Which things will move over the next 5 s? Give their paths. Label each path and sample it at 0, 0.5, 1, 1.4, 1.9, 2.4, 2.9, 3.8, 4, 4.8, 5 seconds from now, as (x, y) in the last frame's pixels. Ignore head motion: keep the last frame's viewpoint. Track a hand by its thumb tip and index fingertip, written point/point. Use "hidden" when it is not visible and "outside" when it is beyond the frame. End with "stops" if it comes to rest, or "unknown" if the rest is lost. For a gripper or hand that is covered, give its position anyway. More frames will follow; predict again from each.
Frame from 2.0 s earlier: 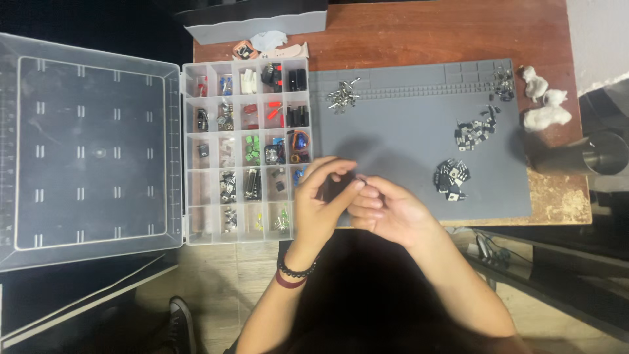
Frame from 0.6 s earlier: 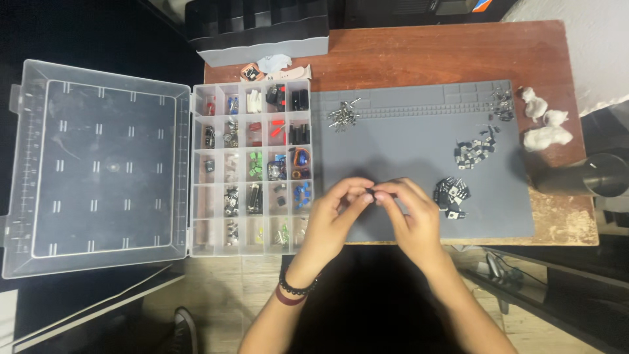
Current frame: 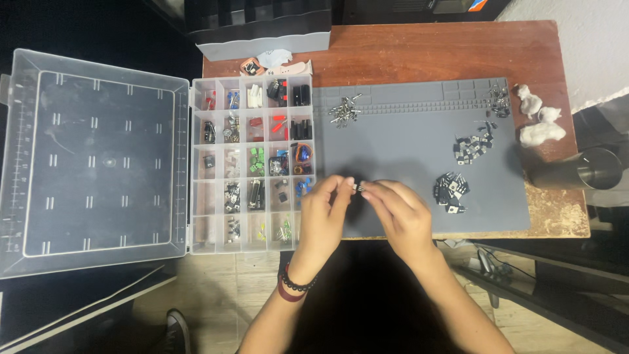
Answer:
black three-legged transistor: (358, 187) (358, 187) (350, 190) (352, 193) (346, 194) (333, 197) (246, 186) hidden hidden hidden hidden
black three-legged transistor: hidden hidden hidden hidden hidden hidden hidden hidden (461, 137) (377, 181) (375, 181)
left hand: (352, 180)/(354, 190) (353, 188)/(356, 185) (344, 190)/(349, 185) (350, 195)/(350, 190) (343, 200)/(341, 190) (326, 203)/(329, 197) (245, 189)/(243, 187) (236, 199)/(230, 195) (249, 195)/(237, 189) (372, 184)/(372, 177) (369, 182)/(370, 179)
right hand: (364, 190)/(361, 186) (364, 188)/(362, 187) (355, 193)/(352, 187) (357, 194)/(355, 190) (351, 194)/(348, 192) (340, 192)/(338, 200) (404, 173)/(403, 172) (466, 146)/(477, 129) (464, 142)/(464, 135) (377, 188)/(392, 170) (375, 186)/(391, 178)

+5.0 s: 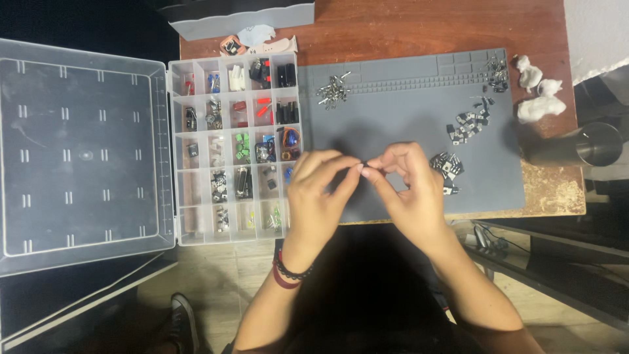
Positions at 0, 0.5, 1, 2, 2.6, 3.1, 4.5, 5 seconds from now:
black three-legged transistor: (364, 164) (361, 167) (366, 169) (373, 177) (375, 174) (368, 151) (364, 152) (358, 155)
left hand: (358, 166)/(358, 162) (358, 170)/(359, 170) (361, 174)/(363, 168) (372, 186)/(369, 179) (372, 178)/(371, 175) (364, 152)/(366, 150) (356, 155)/(356, 148) (350, 156)/(354, 153)
right hand: (365, 170)/(381, 161) (361, 173)/(358, 167) (369, 171)/(358, 177) (376, 179)/(368, 193) (380, 176)/(373, 176) (374, 152)/(367, 152) (370, 150)/(360, 167) (361, 152)/(368, 175)

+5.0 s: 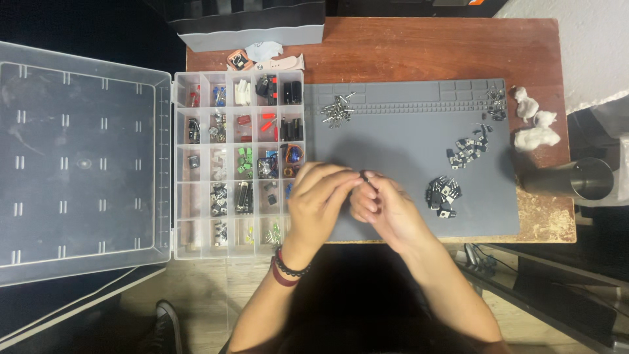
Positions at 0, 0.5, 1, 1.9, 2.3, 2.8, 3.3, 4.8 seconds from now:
black three-legged transistor: (363, 176) (359, 175) (350, 183) (216, 190) hidden hidden hidden hidden
black three-legged transistor: hidden hidden hidden hidden hidden hidden (455, 148) (338, 180)
left hand: (356, 178)/(360, 176) (351, 177)/(350, 172) (348, 191)/(347, 185) (215, 201)/(210, 192) (219, 199)/(215, 195) (221, 189)/(222, 192) (222, 170)/(213, 185) (337, 182)/(333, 176)
right hand: (365, 172)/(371, 195) (368, 176)/(357, 173) (355, 180)/(336, 182) (382, 173)/(376, 185) (406, 176)/(401, 188) (461, 156)/(467, 135) (461, 154)/(461, 148) (348, 188)/(340, 185)

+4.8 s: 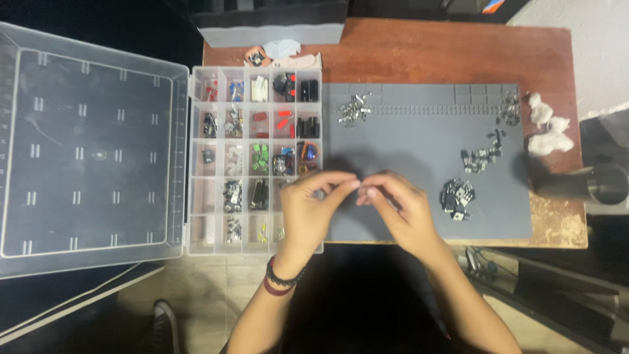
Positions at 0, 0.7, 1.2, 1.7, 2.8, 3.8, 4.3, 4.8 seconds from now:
black three-legged transistor: (359, 181) (368, 181) (380, 185) (383, 177) (389, 179) (391, 164) (392, 175) (392, 177)
left hand: (358, 183)/(354, 177) (367, 178)/(362, 173) (377, 185)/(382, 183) (380, 181)/(382, 180) (382, 186)/(389, 177) (388, 169)/(387, 159) (391, 170)/(392, 170) (392, 181)/(391, 176)
right hand: (369, 189)/(360, 186) (397, 175)/(376, 173) (382, 188)/(384, 179) (387, 172)/(387, 169) (395, 168)/(388, 172) (385, 171)/(391, 164) (384, 181)/(398, 161) (383, 183)/(390, 174)

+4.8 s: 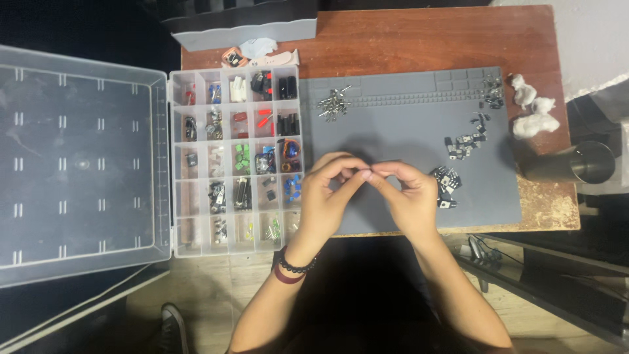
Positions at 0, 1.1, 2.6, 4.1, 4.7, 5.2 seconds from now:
black three-legged transistor: hidden hidden (371, 156) (370, 168) stops
left hand: (368, 173)/(367, 168) (219, 197)/(220, 192) (373, 164)/(368, 146) (364, 164)/(370, 158) (364, 167)/(366, 161) (360, 164)/(358, 163)
right hand: (364, 175)/(371, 167) (459, 162)/(466, 144) (377, 161)/(397, 148) (377, 162)/(363, 181) (371, 166)/(369, 183) (377, 168)/(361, 192)

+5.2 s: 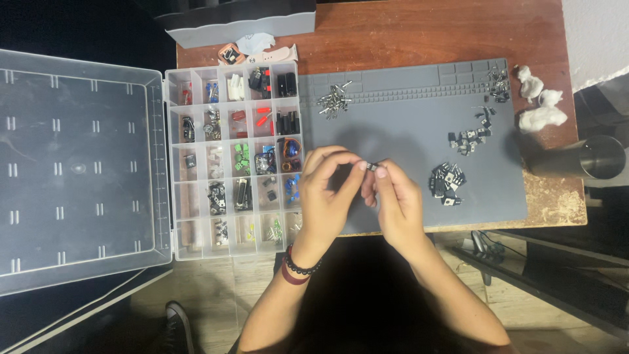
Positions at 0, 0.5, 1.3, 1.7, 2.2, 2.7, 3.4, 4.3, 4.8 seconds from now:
black three-legged transistor: (372, 167) (374, 175) (375, 180) (373, 179) (369, 174) (367, 174) (360, 161) (344, 161) (363, 175)
left hand: (362, 164)/(361, 163) (365, 171)/(374, 174) (369, 183)/(368, 172) (368, 179)/(367, 173) (359, 171)/(364, 165) (360, 171)/(365, 167) (351, 160)/(353, 154) (341, 165)/(348, 155) (356, 177)/(350, 161)
right hand: (380, 167)/(363, 191) (380, 170)/(370, 196) (383, 176)/(376, 203) (377, 176)/(375, 202) (376, 172)/(369, 198) (373, 169)/(378, 194) (359, 172)/(352, 169) (372, 165)/(366, 172) (368, 174)/(360, 166)

